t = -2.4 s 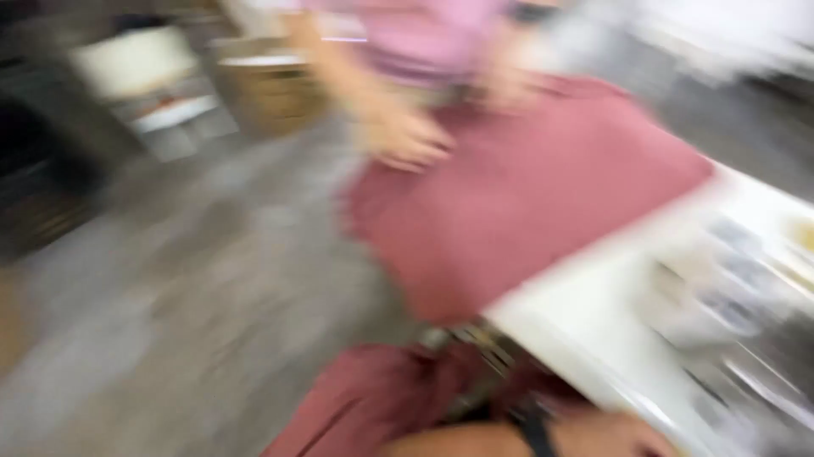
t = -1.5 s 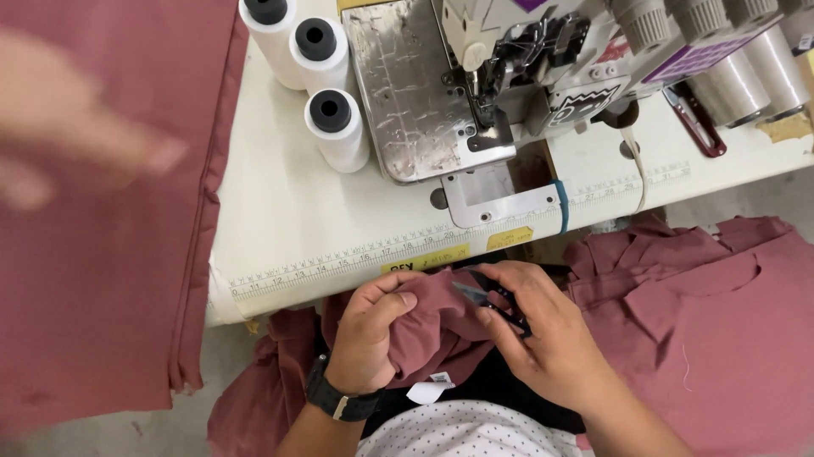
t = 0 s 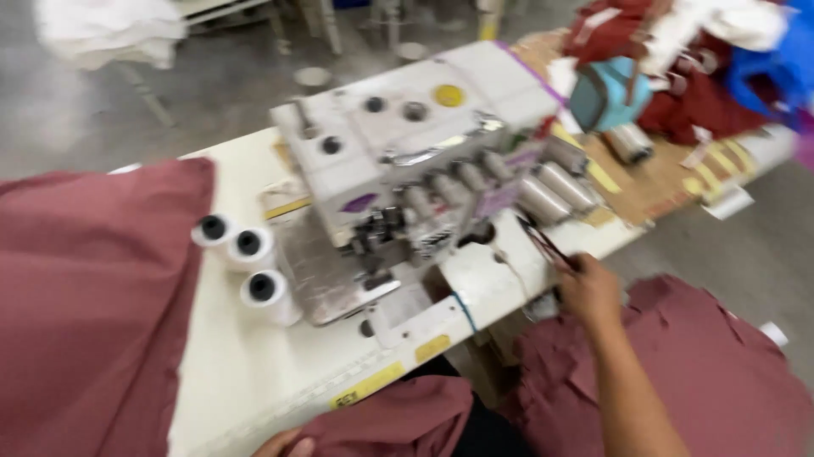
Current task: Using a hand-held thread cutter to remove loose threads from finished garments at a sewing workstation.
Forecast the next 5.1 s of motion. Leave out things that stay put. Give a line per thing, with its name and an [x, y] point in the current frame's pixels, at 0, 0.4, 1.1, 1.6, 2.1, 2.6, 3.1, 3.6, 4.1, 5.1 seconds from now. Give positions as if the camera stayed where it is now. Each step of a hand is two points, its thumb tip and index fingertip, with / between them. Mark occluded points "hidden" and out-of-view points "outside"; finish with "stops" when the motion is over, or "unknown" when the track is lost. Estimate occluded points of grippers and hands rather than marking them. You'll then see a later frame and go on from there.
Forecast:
mauve garment with white label: hidden [411, 425] outside outside outside outside outside outside outside outside
black thread snips: hidden [505, 388] [427, 443] [424, 435] [420, 429] [417, 422] [391, 419] [366, 413] [359, 436] [355, 434]
red-handled thread snips: [548, 246] [450, 358] [332, 441] [306, 456] [299, 451] [127, 440] hidden hidden hidden hidden
right hand: [557, 268]/[565, 267] [480, 369]/[482, 354] [387, 441]/[393, 411] unknown

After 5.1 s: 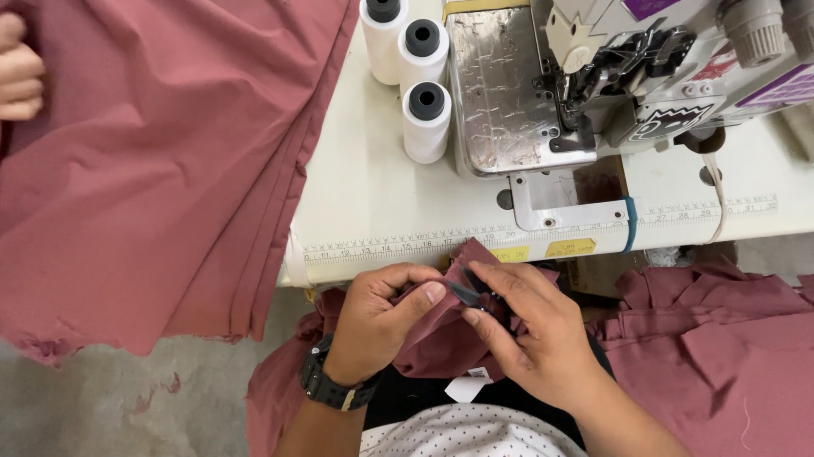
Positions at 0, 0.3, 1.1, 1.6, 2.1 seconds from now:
mauve garment with white label: [443, 330] [446, 338] [454, 335] [454, 335] [461, 337]
black thread snips: [483, 298] [484, 296] [493, 293] [496, 301] [504, 300]
left hand: [440, 285]/[448, 284] [449, 287]/[450, 284] [444, 280]/[454, 291] [447, 281]/[460, 279] [453, 296]/[464, 296]
right hand: [471, 313]/[474, 266] [468, 309]/[474, 265] [475, 306]/[484, 262] [478, 306]/[484, 266] [488, 292]/[463, 278]

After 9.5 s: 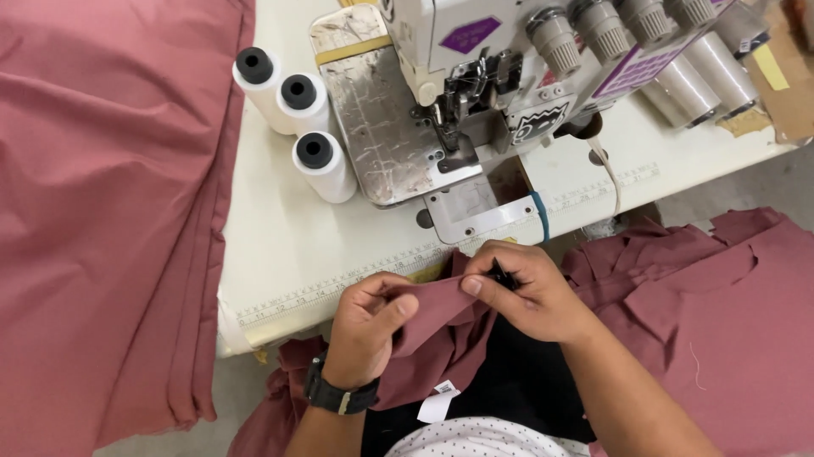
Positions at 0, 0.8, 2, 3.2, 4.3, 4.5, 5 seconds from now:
black thread snips: [502, 277] [493, 305] [466, 306] stops
left hand: [409, 294]/[412, 295] [413, 289]/[424, 279] [421, 300]/[432, 288] [420, 302]/[429, 291] [423, 304]/[433, 290] [422, 305]/[432, 291] [425, 303]/[433, 299]
right hand: [465, 281]/[468, 284] [477, 317]/[485, 264] [452, 321]/[458, 278] [452, 326]/[454, 285] [451, 323]/[452, 284] [447, 321]/[449, 285] [445, 320]/[450, 286]

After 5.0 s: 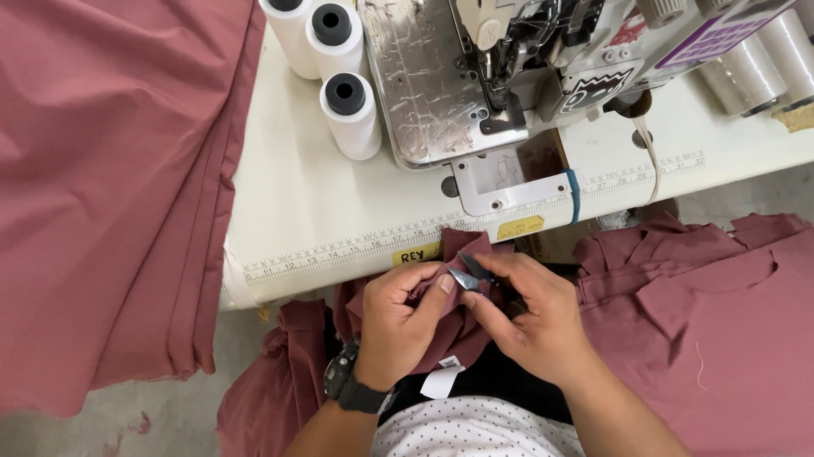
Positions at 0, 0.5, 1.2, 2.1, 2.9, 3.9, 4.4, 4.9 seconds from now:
mauve garment with white label: [452, 320] [457, 314] [455, 325] [460, 311] [463, 303] [442, 318] [440, 313] [448, 319]
black thread snips: [485, 283] [511, 273] [494, 302] [497, 275] [504, 269] [508, 279] [501, 283] [507, 269]
left hand: [446, 277]/[455, 273] [444, 275]/[450, 272] [456, 294]/[466, 297] [450, 284]/[465, 280] [439, 272]/[450, 285] [434, 270]/[446, 274] [404, 255]/[412, 276] [430, 279]/[437, 272]
right hand: [466, 296]/[474, 261] [492, 290]/[505, 251] [468, 290]/[449, 280] [498, 277]/[499, 253] [511, 276]/[474, 240] [468, 297]/[455, 267] [456, 288]/[462, 295] [471, 271]/[468, 278]

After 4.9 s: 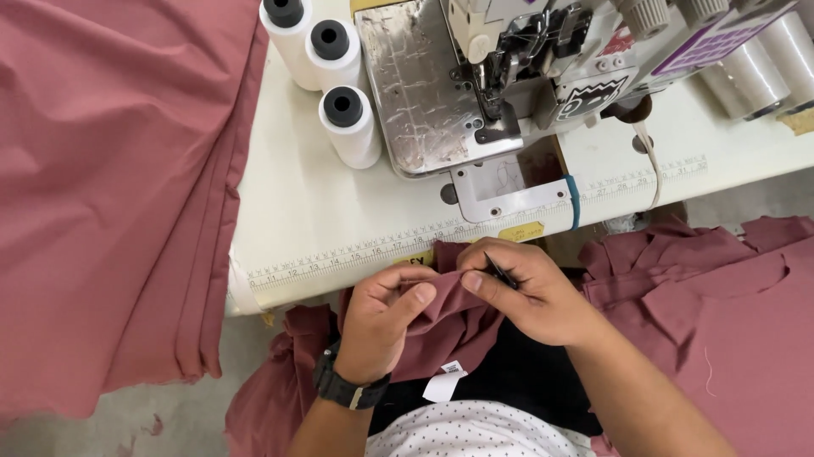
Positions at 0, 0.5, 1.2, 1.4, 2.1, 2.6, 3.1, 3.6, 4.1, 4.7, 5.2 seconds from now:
black thread snips: [502, 274] [483, 302] [475, 291] [474, 290] [474, 292] [474, 295] [473, 292] [473, 290] [486, 289] [500, 291] [497, 272]
left hand: [428, 284]/[435, 277] [421, 272]/[434, 260] [421, 276]/[435, 263] [431, 284]/[440, 271] [440, 282]/[442, 271] [440, 283]/[442, 272] [441, 284]/[443, 274] [442, 284]/[446, 279] [448, 281]/[449, 279] [444, 293]/[448, 291] [440, 291]/[446, 298]
right hand: [467, 277]/[464, 283] [466, 304]/[473, 257] [459, 297]/[468, 257] [458, 300]/[466, 258] [457, 302]/[469, 268] [458, 305]/[469, 272] [457, 304]/[470, 270] [459, 301]/[469, 268] [475, 304]/[484, 273] [452, 300]/[451, 266] [507, 276]/[485, 264]

